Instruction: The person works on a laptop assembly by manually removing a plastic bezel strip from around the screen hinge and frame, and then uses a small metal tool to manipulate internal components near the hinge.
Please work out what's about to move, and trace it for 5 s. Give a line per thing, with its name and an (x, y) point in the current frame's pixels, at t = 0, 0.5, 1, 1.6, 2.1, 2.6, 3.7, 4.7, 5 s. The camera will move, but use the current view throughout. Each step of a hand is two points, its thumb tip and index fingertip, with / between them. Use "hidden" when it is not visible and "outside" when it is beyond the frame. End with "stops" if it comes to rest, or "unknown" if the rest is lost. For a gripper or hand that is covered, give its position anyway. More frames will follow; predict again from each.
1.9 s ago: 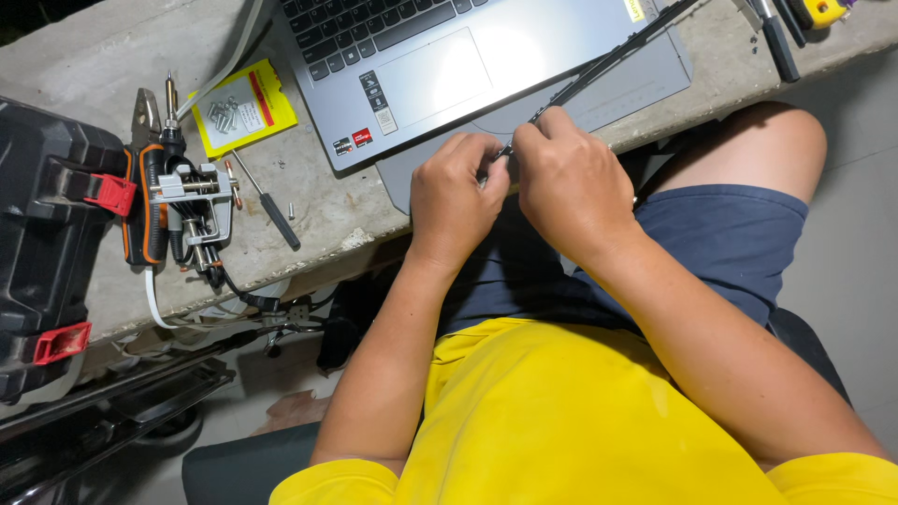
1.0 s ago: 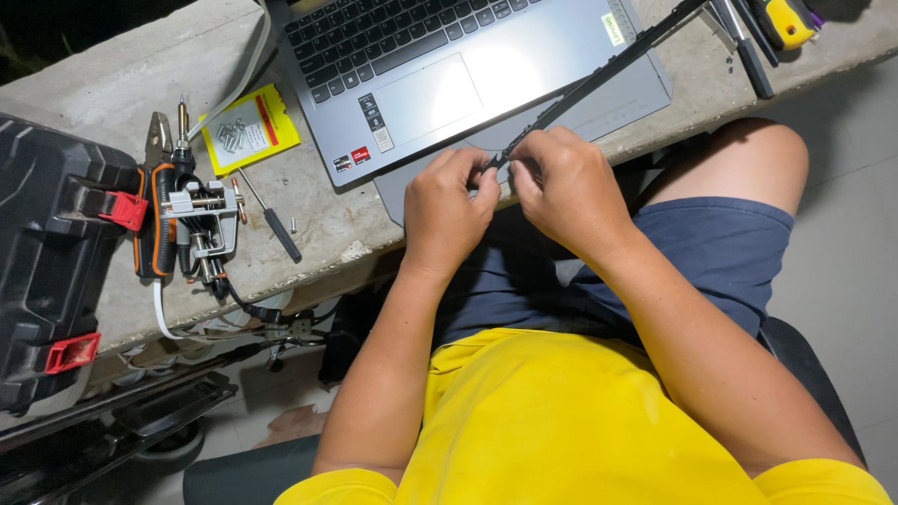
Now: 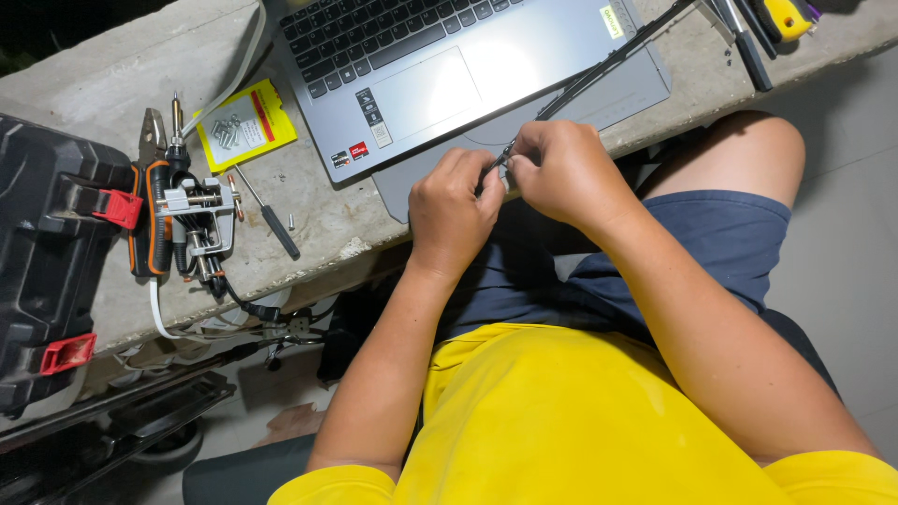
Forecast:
long black plastic hinge cover strip: (606, 65) (608, 67) (613, 63) (609, 66) (619, 59) (613, 62) (651, 71) (692, 61) (687, 42)
slim metal craft knife: hidden hidden hidden hidden hidden hidden (701, 113) (770, 17) (737, 52)
left hand: (492, 170)/(490, 165) (490, 173)/(492, 165) (492, 171)/(495, 165) (488, 172)/(488, 163) (490, 167)/(488, 158) (489, 168)/(488, 161) (512, 223)/(517, 225) (602, 239)/(605, 234) (613, 220)/(619, 212)
right hand: (517, 160)/(518, 165) (518, 162)/(517, 163) (517, 157)/(516, 167) (522, 178)/(524, 187) (527, 169)/(516, 160) (529, 165)/(515, 163) (676, 62)/(711, 50) outside outside

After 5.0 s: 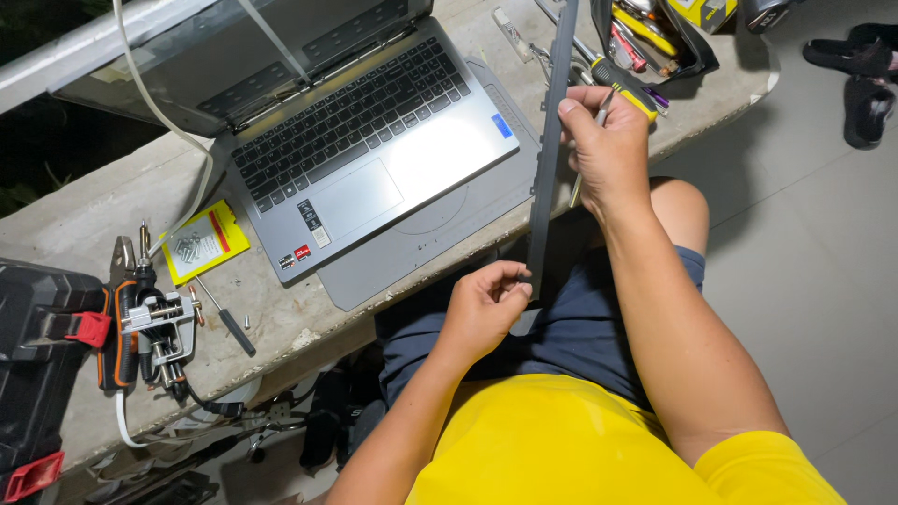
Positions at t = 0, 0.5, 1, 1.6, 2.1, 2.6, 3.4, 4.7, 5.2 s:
long black plastic hinge cover strip: (550, 143) (550, 137) (513, 126) (452, 145) (488, 138) (493, 147) (510, 149) (507, 155) (498, 155)
slim metal craft knife: (589, 147) (587, 152) (576, 138) (457, 260) (447, 255) (448, 257) (450, 258) hidden (449, 252)
left hand: (526, 287)/(532, 279) (530, 284)/(526, 273) (484, 271)/(484, 261) (420, 260)/(416, 250) stops
right hand: (563, 103)/(566, 96) (561, 106)/(562, 101) (550, 116)/(548, 105) (447, 266)/(439, 252) (449, 258)/(436, 249) (450, 255)/(436, 252) (457, 252)/(442, 250) (452, 257)/(451, 257) (449, 252)/(442, 247)

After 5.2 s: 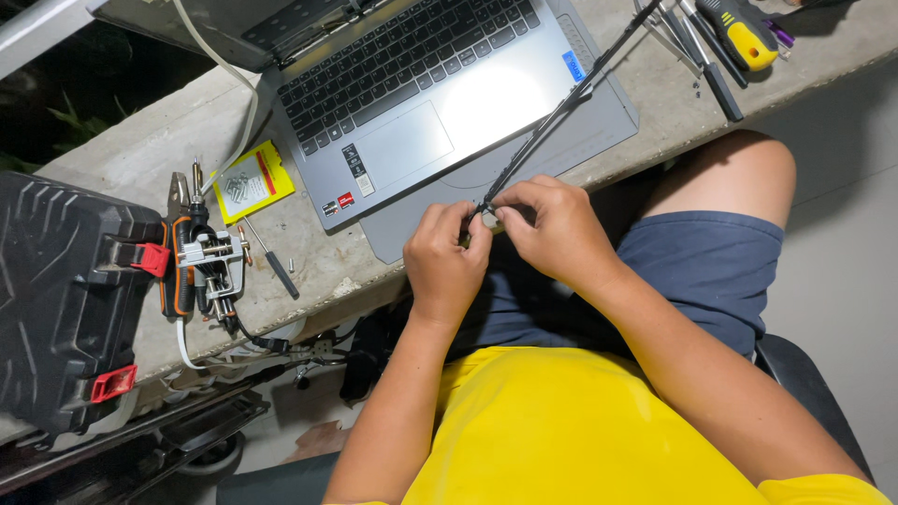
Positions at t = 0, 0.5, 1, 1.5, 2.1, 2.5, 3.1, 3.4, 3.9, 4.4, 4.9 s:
long black plastic hinge cover strip: (570, 104) (575, 103) (583, 98) (580, 99) (586, 97) (585, 93) (546, 66) outside outside outside outside
slim metal craft knife: (502, 213) hidden hidden hidden hidden (508, 210) (719, 59) hidden hidden hidden hidden
left hand: (473, 220)/(471, 211) (475, 219)/(475, 212) (474, 218)/(474, 211) (473, 219)/(474, 210) (473, 219)/(475, 210) (473, 219)/(472, 209) (480, 212)/(481, 214) (522, 173)/(527, 177) (555, 159)/(572, 151) (544, 177)/(551, 146) (320, 197)/(326, 203)
right hand: (502, 213)/(495, 206) (502, 212)/(494, 206) (498, 202)/(491, 200) (503, 209)/(496, 206) (499, 204)/(494, 204) (508, 209)/(500, 203) (672, 72)/(676, 46) (646, 52)/(640, 35) (694, 23)/(686, 12) outside (599, 38)/(542, 4)

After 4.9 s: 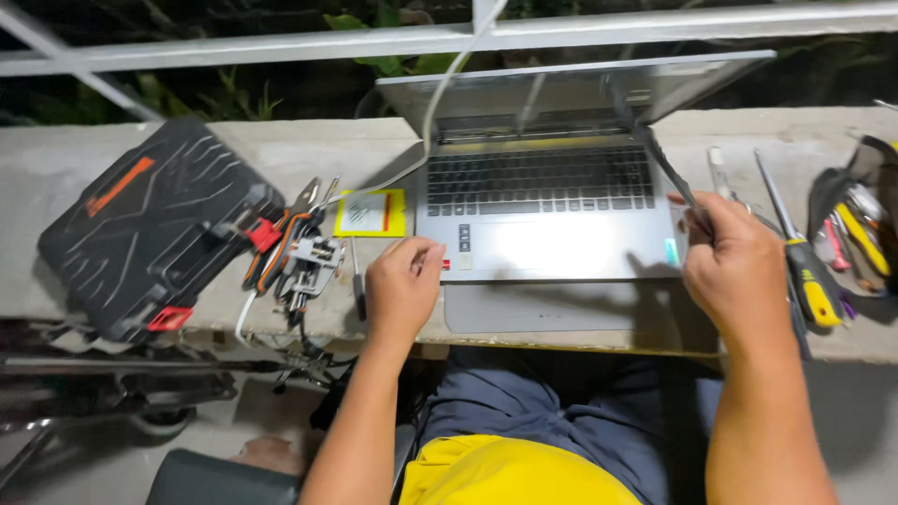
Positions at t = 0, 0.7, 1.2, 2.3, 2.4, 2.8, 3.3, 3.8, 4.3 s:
long black plastic hinge cover strip: (679, 185) (619, 197) (623, 175) (602, 259) (613, 260) (615, 284) (602, 279) (552, 261) (561, 101)
silver laptop: (540, 180) (540, 180) (529, 175) (530, 241) (536, 243) stops
left hand: (438, 249)/(438, 255) (382, 164)/(324, 95) (411, 205)/(410, 187) (421, 268)/(403, 247) (429, 270)/(410, 249) (504, 298)/(479, 256) (558, 392)/(560, 390) (527, 332)/(512, 283) (524, 334)/(508, 287)
right hand: (710, 239)/(675, 196) (679, 243)/(649, 211) (671, 229)/(650, 195) (654, 313)/(639, 280) (661, 314)/(646, 283) (664, 324)/(650, 293) (649, 327)/(628, 284) (621, 223)/(582, 179) (593, 108)/(566, 31)

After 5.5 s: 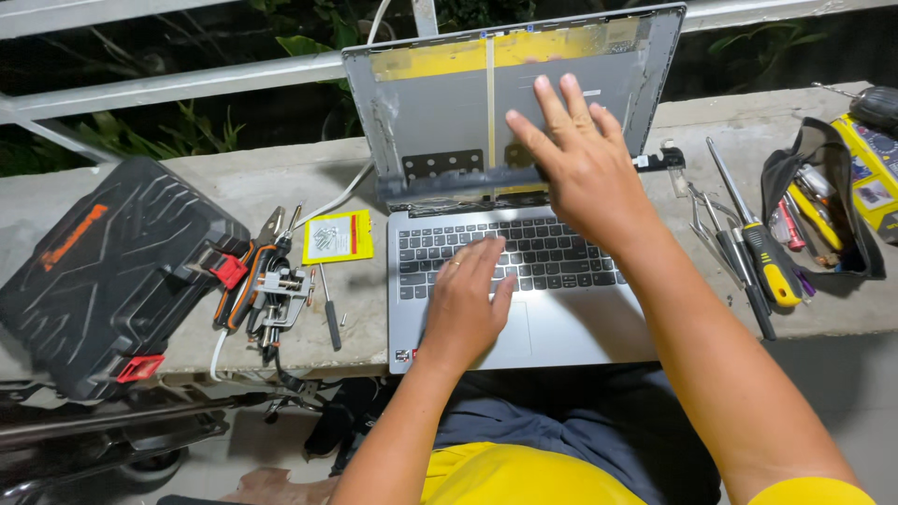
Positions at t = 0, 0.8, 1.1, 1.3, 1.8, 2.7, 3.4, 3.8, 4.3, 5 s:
long black plastic hinge cover strip: (526, 174) (497, 236) (493, 210) (499, 199) (511, 190) (516, 170) (517, 175) (517, 185) (516, 188) (509, 193)
left hand: (510, 277)/(502, 240) (408, 235)/(400, 234) (384, 219)/(381, 221) (392, 212)/(389, 214) (406, 196)/(401, 198) (401, 205)/(398, 200) (404, 212)/(403, 207) (403, 211)/(401, 205) (398, 208)/(400, 198) (390, 211)/(393, 199)
right hand: (563, 161)/(511, 115) (552, 237)/(544, 223) (638, 203)/(607, 177) (637, 191)/(623, 175) (639, 176)/(636, 160) (641, 218)/(611, 195) (671, 178)/(673, 183) (651, 167)/(645, 147) (641, 182)/(640, 176) (642, 183)/(634, 180)

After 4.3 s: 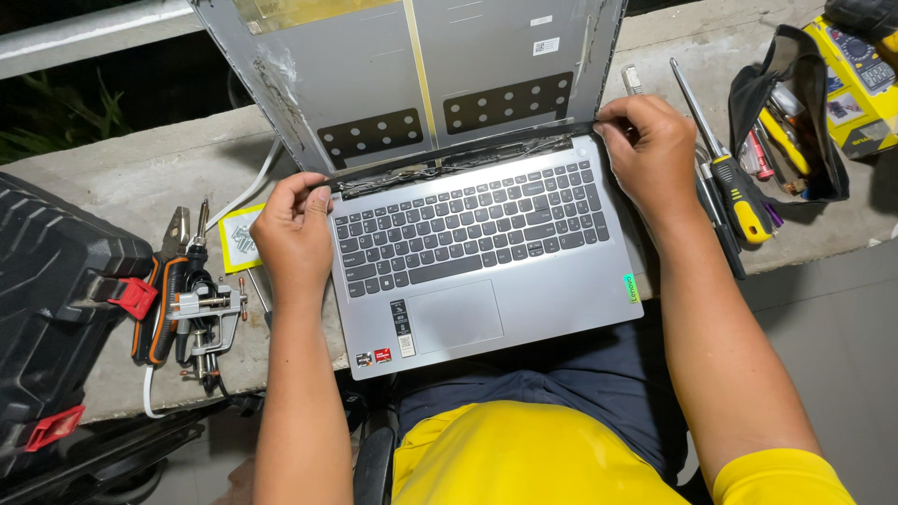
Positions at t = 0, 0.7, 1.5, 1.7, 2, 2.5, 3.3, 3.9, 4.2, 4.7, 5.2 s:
left hand: (323, 192)/(323, 179) (314, 196)/(315, 182) (305, 193)/(310, 188) (306, 193)/(311, 191) (304, 196)/(311, 191) (321, 197)/(326, 195) (318, 197)/(320, 198) (314, 196)/(317, 188) (310, 194)/(315, 187) (315, 195)/(321, 188) (304, 204)/(301, 184)

